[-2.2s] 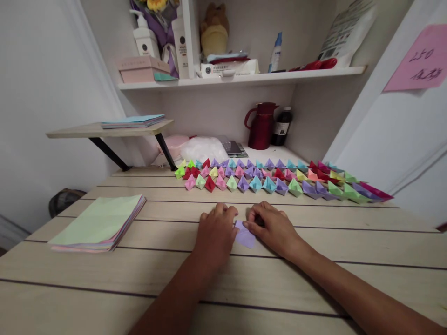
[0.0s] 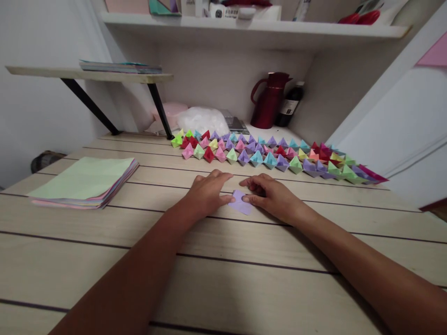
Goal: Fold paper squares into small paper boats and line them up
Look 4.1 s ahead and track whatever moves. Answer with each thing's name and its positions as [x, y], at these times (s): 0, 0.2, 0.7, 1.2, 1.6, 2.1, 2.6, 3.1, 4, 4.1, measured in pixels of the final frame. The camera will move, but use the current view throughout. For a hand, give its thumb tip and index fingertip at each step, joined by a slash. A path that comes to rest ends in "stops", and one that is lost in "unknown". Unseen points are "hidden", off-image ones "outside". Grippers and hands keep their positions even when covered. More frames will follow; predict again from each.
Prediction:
purple folded paper: [240, 202] [241, 202] [241, 203] [243, 199] [243, 188] [245, 185] [253, 183] [248, 179] stops
left hand: [234, 199]/[233, 179] [234, 199]/[234, 188] [233, 200]/[232, 196] [237, 195]/[236, 191] [241, 190]/[236, 182] [239, 184]/[247, 183] [243, 185]/[250, 179] [237, 179]/[239, 166] [247, 185]/[255, 179] [242, 181]/[251, 181]
right hand: [244, 197]/[242, 187] [244, 197]/[242, 192] [244, 199]/[239, 188] [246, 195]/[246, 194] [251, 184]/[251, 184] [249, 184]/[250, 185] [251, 183]/[253, 182] [253, 182]/[253, 181] [255, 180]/[255, 169] [252, 183]/[253, 161]

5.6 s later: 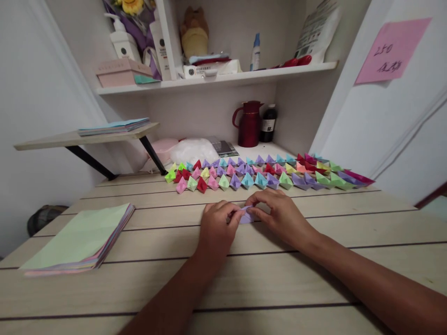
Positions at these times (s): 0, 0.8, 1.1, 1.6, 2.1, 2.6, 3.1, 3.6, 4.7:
purple folded paper: [246, 215] [252, 192] [251, 193] [241, 203] [243, 203] [242, 204] [241, 210] [248, 219] [245, 216]
left hand: [243, 212]/[243, 217] [228, 202]/[224, 197] [234, 204]/[238, 207] [240, 212]/[240, 212] [226, 207]/[235, 205] [232, 212]/[234, 216] [233, 214]/[238, 215] [241, 227]/[248, 224] [239, 221]/[240, 212]
right hand: [250, 210]/[246, 209] [259, 193]/[262, 194] [257, 194]/[260, 194] [249, 204]/[251, 203] [253, 207]/[247, 199] [250, 207]/[244, 195] [251, 208]/[246, 210] [259, 221]/[251, 221] [248, 212]/[250, 216]

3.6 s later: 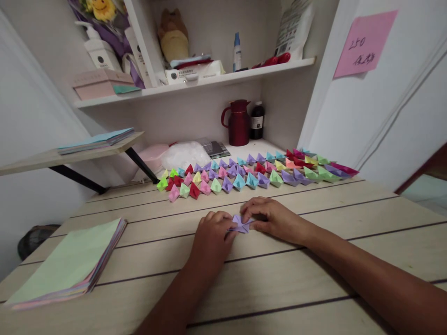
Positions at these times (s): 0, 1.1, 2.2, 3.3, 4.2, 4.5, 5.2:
left hand: [234, 233]/[241, 229] [232, 227]/[233, 218] [231, 229]/[225, 216] [237, 226]/[227, 220] [235, 223]/[236, 228] [234, 227]/[236, 230] [231, 227]/[234, 227]
right hand: [251, 226]/[243, 227] [240, 216]/[244, 220] [246, 225]/[244, 224] [252, 228]/[238, 221] [244, 227]/[242, 227] [244, 226]/[243, 227] [238, 216]/[240, 220]

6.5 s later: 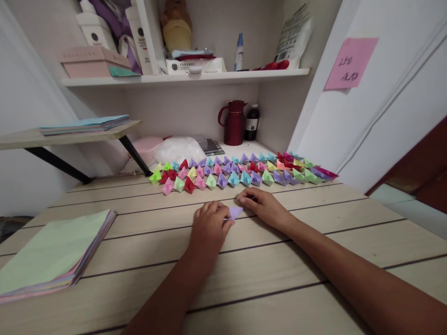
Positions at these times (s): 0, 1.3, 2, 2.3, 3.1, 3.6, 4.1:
purple folded paper: [235, 212] [234, 215] [228, 215] [232, 213] [237, 198] [232, 208] [229, 205]
left hand: [231, 223]/[230, 219] [232, 228]/[235, 214] [233, 228]/[233, 214] [227, 217]/[234, 213] [235, 212]/[228, 199] [232, 208]/[230, 211] [228, 206]/[228, 211]
right hand: [241, 200]/[239, 204] [243, 215]/[234, 211] [232, 215]/[233, 211] [229, 223]/[232, 211] [240, 194]/[243, 207] [232, 206]/[237, 215] [231, 211]/[241, 222]

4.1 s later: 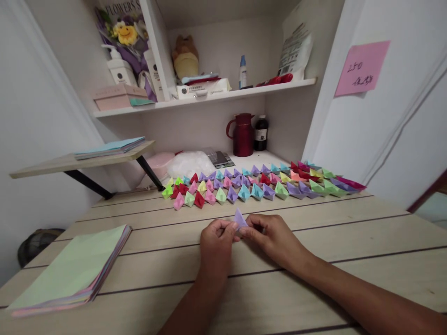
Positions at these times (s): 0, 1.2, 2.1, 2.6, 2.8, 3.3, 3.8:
purple folded paper: [240, 221] [248, 224] [250, 234] [251, 236] [250, 237] [252, 238] [254, 240]
left hand: [238, 223]/[239, 229] [240, 222]/[246, 232] [245, 231]/[247, 235] [238, 239]/[242, 221] [238, 239]/[245, 228] [246, 247]/[255, 240] [243, 242]/[256, 238]
right hand: [242, 229]/[253, 241] [252, 219]/[247, 227] [249, 235]/[250, 231] [257, 234]/[254, 234] [260, 236]/[255, 235] [257, 237]/[254, 234] [263, 245]/[255, 236]

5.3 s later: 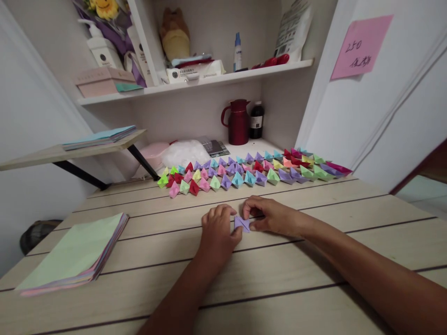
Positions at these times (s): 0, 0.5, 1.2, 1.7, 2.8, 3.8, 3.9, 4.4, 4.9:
purple folded paper: [241, 223] [241, 223] [235, 210] [235, 209] [234, 206] [235, 204] [234, 205] [234, 211] [232, 212]
left hand: [238, 228]/[237, 217] [239, 230]/[238, 219] [236, 218]/[237, 218] [238, 215]/[237, 220] [235, 217]/[239, 220] [232, 214]/[230, 205] [230, 215]/[225, 200] [227, 213]/[230, 209] [229, 212]/[232, 211]
right hand: [255, 227]/[247, 221] [248, 228]/[242, 219] [234, 214]/[238, 207] [239, 209]/[238, 207] [234, 208]/[235, 210] [236, 206]/[241, 212] [237, 207]/[240, 212] [237, 214]/[236, 218] [238, 210]/[233, 208]

